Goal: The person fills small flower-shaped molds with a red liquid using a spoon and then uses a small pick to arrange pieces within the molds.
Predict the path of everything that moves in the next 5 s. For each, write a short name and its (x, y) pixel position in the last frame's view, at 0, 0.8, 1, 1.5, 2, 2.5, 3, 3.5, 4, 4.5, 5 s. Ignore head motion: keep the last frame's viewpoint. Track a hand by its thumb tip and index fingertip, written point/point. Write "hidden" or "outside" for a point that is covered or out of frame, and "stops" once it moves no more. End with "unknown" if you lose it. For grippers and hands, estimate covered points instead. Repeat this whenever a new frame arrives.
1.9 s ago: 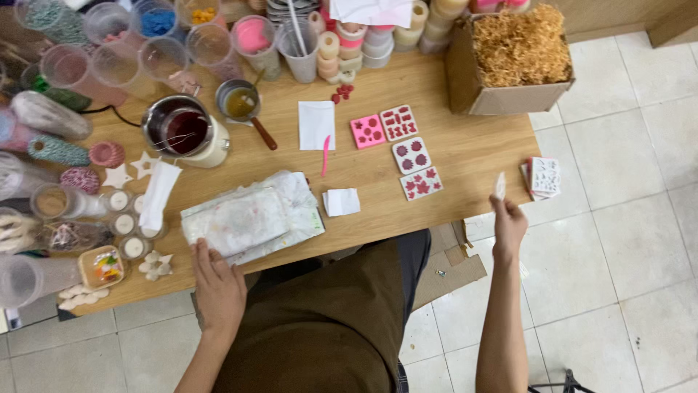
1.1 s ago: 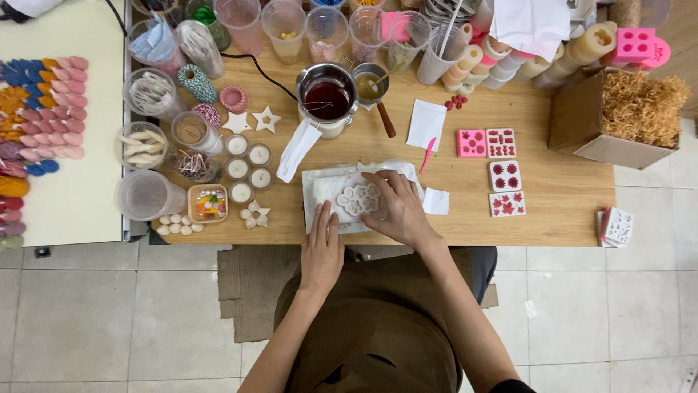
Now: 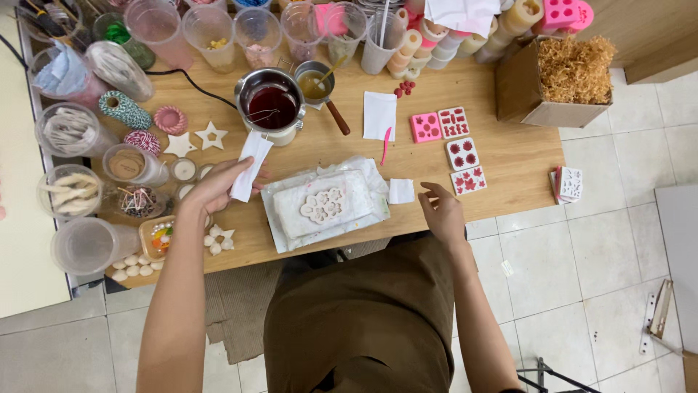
steel melting pot with paper-wrapped handle: (268, 102) (263, 102) (259, 105) (251, 169) (333, 281) (347, 294) (333, 280) (336, 254) (345, 251) (342, 255) (328, 259)
small white paper tissue: (401, 191) (414, 175) (418, 161) (431, 156) (331, 267) (332, 286) (380, 310) (436, 256) (405, 258) (385, 255) (351, 221)
small metal spoon with wire handle: (263, 115) (258, 116) (252, 119) (241, 182) (300, 292) (324, 290) (347, 287) (363, 262) (362, 256) (351, 252) (334, 248)
left hand: (250, 159)/(264, 163) (256, 143)/(273, 165) (252, 144)/(264, 167) (241, 212)/(251, 249) (299, 282)/(292, 322) (307, 286)/(301, 325) (294, 279)/(295, 317) (305, 272)/(312, 307) (317, 271)/(326, 303) (323, 271)/(332, 303) (315, 272)/(327, 300)
right hand: (421, 196)/(424, 185) (420, 175)/(430, 167) (423, 160)/(440, 145) (441, 150)/(441, 136) (351, 261)/(322, 235) (350, 278)/(324, 257) (402, 292)/(372, 288) (437, 226)/(452, 207) (394, 242)/(407, 224) (404, 231)/(385, 218) (347, 201)/(344, 181)

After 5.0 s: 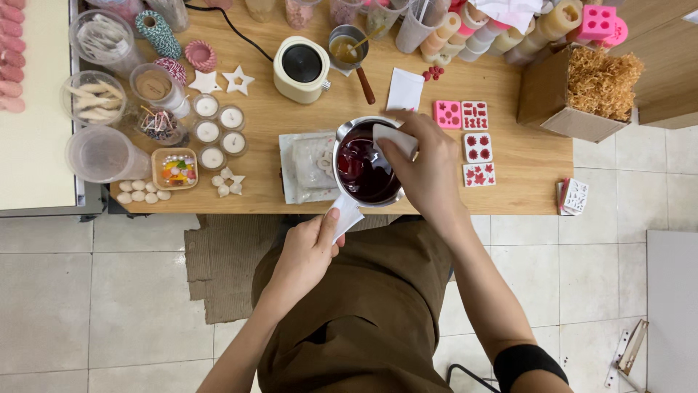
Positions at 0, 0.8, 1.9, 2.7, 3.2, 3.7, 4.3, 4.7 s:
steel melting pot with paper-wrapped handle: (372, 162) (324, 149) (313, 146) (308, 145) (290, 147) (285, 152) stops
small white paper tissue: (394, 141) (348, 148) (356, 131) (367, 130) (379, 133) (372, 144) (364, 153) (370, 149)
small metal spoon with wire handle: (377, 156) (311, 152) (321, 136) (328, 139) (341, 139) (336, 146) stops
left hand: (335, 210)/(337, 244) (297, 209)/(305, 238) (294, 205)/(300, 217) (290, 203)/(296, 220) (276, 203)/(283, 219) (271, 207)/(280, 223) stops
right hand: (382, 141)/(383, 121) (339, 151)/(322, 135) (347, 127)/(342, 116) (359, 121)/(354, 114) (371, 125)/(369, 116) (362, 135)/(361, 126) (357, 145)/(353, 136) (361, 141)/(359, 131)

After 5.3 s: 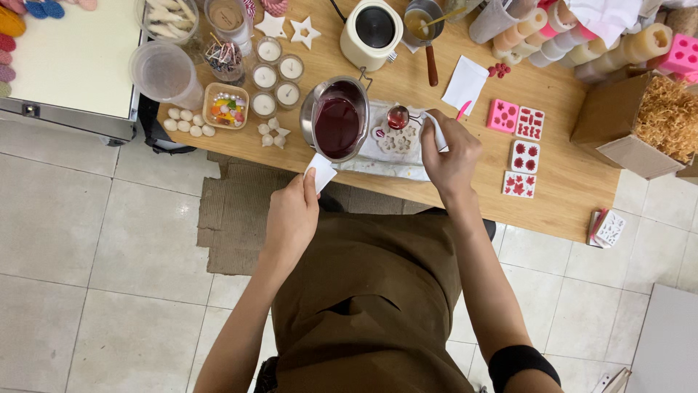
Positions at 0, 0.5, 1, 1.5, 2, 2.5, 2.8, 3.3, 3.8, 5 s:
small white paper tissue: (434, 131) (424, 139) (419, 146) (414, 155) (409, 167) (406, 171) (408, 172) (398, 180) (405, 183) (415, 170)
small metal spoon with wire handle: (401, 117) (397, 118) (396, 117) (397, 120) (395, 123) (396, 124) (398, 126) (385, 133) (389, 131) (387, 122)
right hand: (430, 119)/(429, 110) (419, 130)/(418, 118) (414, 137)/(411, 123) (411, 146)/(406, 134) (409, 157)/(400, 143) (409, 157)/(399, 148) (410, 159)/(401, 150) (398, 167)/(389, 159) (399, 168)/(390, 162) (409, 161)/(407, 147)

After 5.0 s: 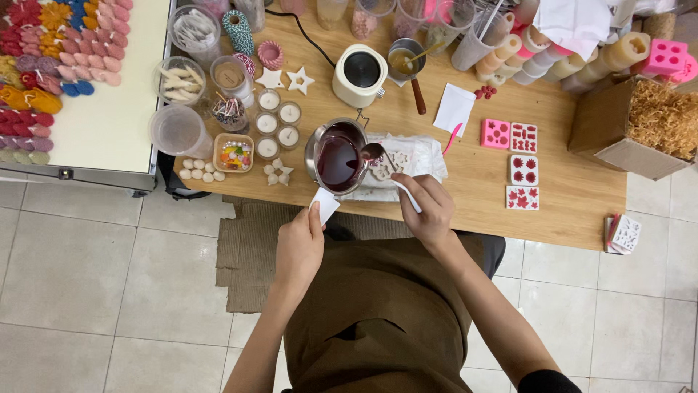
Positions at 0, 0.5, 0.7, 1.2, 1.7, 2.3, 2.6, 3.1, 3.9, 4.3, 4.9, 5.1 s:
steel melting pot with paper-wrapped handle: (337, 156) (351, 160) (352, 160) (349, 162) (340, 160) (341, 160) (342, 160) (343, 160) (355, 162) (356, 163) (343, 162) (340, 160)
small white paper tissue: (407, 194) (394, 168) (393, 167) (407, 161) (429, 175) (419, 187) (415, 194) (421, 191) (398, 180) (405, 176) (427, 176) (424, 182)
small metal spoon with wire handle: (376, 153) (364, 154) (366, 154) (370, 157) (394, 164) (395, 164) (395, 163) (395, 164) (370, 164) (370, 166) (392, 166) (394, 167)
left hand: (317, 206)/(320, 224) (327, 210)/(327, 231) (327, 210)/(328, 228) (327, 211)/(327, 233) (319, 210)/(320, 227) (320, 210)/(321, 231) (321, 209)/(322, 229) (322, 209)/(322, 228) (331, 213)/(332, 231) (332, 213)/(333, 229) (321, 210)/(321, 230) (320, 210)/(321, 231)
right hand: (401, 186)/(396, 174) (387, 161)/(384, 148) (387, 161)/(385, 149) (400, 152)/(400, 143) (423, 165)/(424, 157) (415, 177)/(413, 166) (411, 185)/(408, 173) (418, 181)/(416, 171) (394, 172)/(392, 160) (399, 166)/(398, 155) (423, 164)/(424, 156) (418, 171)/(419, 162)

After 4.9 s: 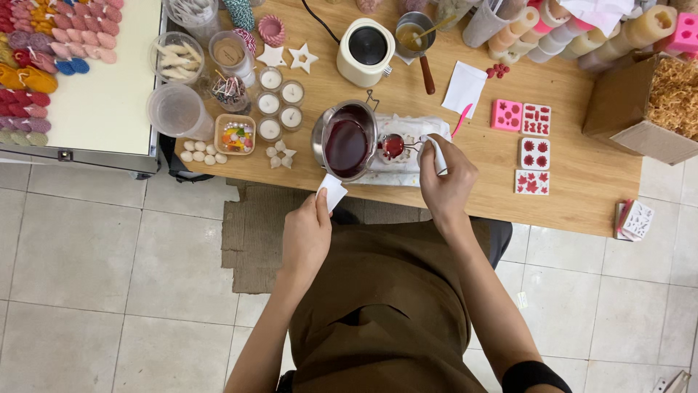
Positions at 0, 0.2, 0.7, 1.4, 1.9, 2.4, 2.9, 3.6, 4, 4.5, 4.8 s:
steel melting pot with paper-wrapped handle: (346, 141) (342, 139) (341, 139) (344, 140) (356, 141) (363, 145) (363, 143) (354, 140) (353, 140) (354, 139) (361, 139)
small white paper tissue: (434, 155) (431, 161) (419, 173) (437, 164) (418, 157) (404, 160) (429, 147) (450, 152) (440, 162) (442, 165) (466, 148)
small metal spoon with wire handle: (397, 145) (399, 146) (399, 144) (403, 141) (374, 145) (376, 150) (385, 147) (417, 145) (417, 141) (418, 142) (419, 135)
left hand: (324, 191)/(325, 212) (322, 191)/(324, 213) (321, 192)/(323, 213) (323, 192)/(324, 210) (332, 196)/(333, 215) (338, 195)/(338, 214) (338, 195)/(338, 214) (332, 191)/(332, 209) stops
right hand: (430, 142)/(431, 134) (425, 149)/(425, 140) (416, 163)/(415, 152) (435, 155)/(434, 145) (413, 149)/(411, 138) (398, 152)/(398, 140) (422, 136)/(422, 127) (446, 141)/(446, 133) (437, 152)/(437, 142) (439, 156)/(439, 145) (463, 137)/(462, 130)

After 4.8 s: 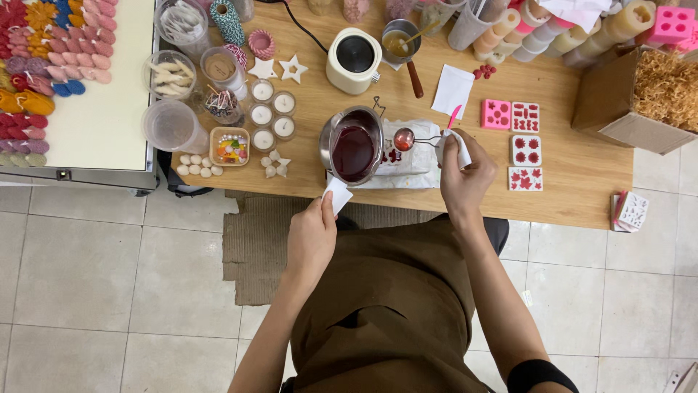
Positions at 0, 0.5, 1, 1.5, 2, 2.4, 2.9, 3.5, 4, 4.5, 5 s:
small white paper tissue: (455, 148) (429, 171) (426, 176) (444, 150) (401, 161) (413, 149) (436, 134) (428, 142) (422, 146) (436, 138) (438, 149)
small metal spoon with wire handle: (408, 139) (407, 144) (404, 146) (392, 141) (373, 149) (375, 150) (391, 138) (396, 135) (396, 133) (400, 130) (412, 132)
right hand: (451, 138)/(450, 131) (428, 162)/(425, 151) (425, 167)/(423, 155) (440, 140)/(439, 129) (396, 153)/(394, 141) (406, 141)/(405, 131) (432, 122)/(430, 115) (423, 131)/(423, 121) (418, 137)/(418, 126) (434, 128)/(435, 120) (435, 139)/(437, 128)

